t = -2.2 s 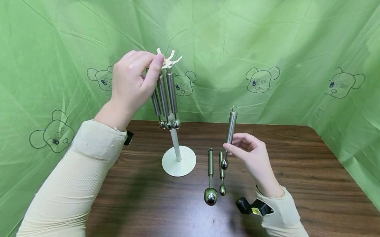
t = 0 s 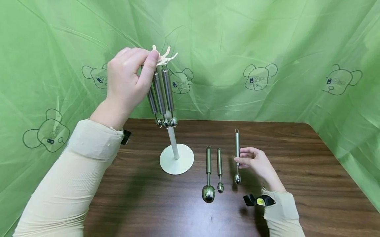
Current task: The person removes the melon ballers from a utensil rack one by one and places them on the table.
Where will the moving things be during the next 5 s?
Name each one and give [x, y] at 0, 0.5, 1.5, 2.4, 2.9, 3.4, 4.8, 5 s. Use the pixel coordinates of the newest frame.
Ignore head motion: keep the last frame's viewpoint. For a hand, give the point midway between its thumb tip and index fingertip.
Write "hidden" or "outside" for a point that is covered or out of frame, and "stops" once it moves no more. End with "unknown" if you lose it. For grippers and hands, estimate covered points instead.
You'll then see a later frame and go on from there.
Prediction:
small oval steel melon baller: [237, 155] [235, 159] [232, 167] [231, 169] stops
right hand: [237, 156] [235, 160] [231, 167] [230, 168] [230, 168] [236, 159] [209, 137] [205, 132]

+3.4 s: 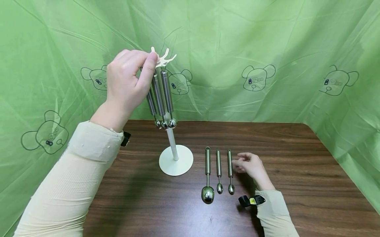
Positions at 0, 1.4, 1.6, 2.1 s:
right hand: [235, 160] [208, 137] [204, 132] [189, 120]

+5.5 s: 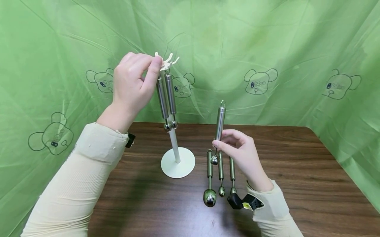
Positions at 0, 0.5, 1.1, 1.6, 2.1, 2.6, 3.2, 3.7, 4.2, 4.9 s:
round steel melon baller: [219, 132] [229, 144] [235, 149] [238, 152] [241, 158] [246, 164] [247, 168] [244, 172] stops
right hand: [215, 140] [226, 149] [232, 155] [236, 157] [239, 163] [243, 167] [245, 171] [243, 174] stops

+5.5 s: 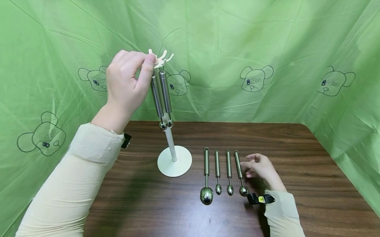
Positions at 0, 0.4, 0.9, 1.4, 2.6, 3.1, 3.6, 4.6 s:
small steel melon baller: [166, 97] [166, 97] [166, 97] [166, 97] [166, 97] [166, 97] [166, 97] [172, 89]
right hand: [244, 162] [243, 152] [234, 148] [224, 144] [199, 124] [184, 113] [175, 103] [172, 100]

